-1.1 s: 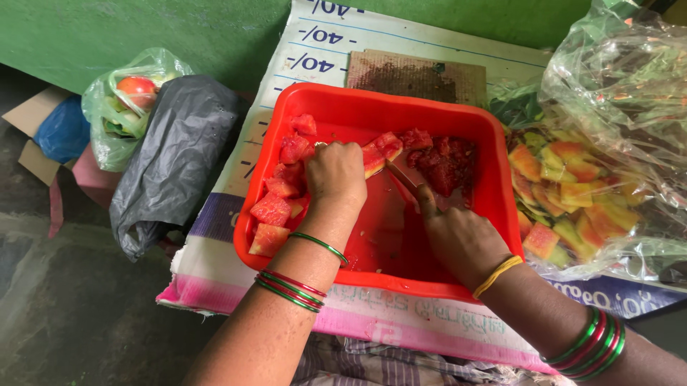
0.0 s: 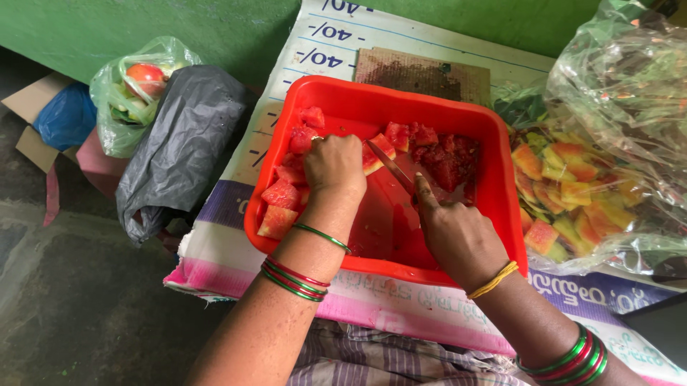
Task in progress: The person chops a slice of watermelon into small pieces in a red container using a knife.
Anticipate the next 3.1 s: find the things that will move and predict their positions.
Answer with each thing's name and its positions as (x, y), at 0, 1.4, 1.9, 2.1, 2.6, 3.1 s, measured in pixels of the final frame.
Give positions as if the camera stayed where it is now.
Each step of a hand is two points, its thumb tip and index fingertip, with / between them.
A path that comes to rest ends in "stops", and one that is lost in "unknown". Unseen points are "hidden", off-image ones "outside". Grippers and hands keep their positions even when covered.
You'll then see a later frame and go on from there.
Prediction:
kitchen knife: (399, 175) (412, 182) (416, 189) (432, 176) (401, 172) (387, 178)
left hand: (343, 156)/(347, 158) (345, 147)/(349, 150) (346, 148)/(348, 149) (346, 155)/(349, 151) (339, 147)/(343, 148) (340, 139)/(346, 141)
right hand: (429, 213)/(425, 171) (430, 208)/(427, 172) (434, 206)/(429, 180) (456, 207)/(451, 206) (427, 207)/(425, 168) (412, 212)/(407, 174)

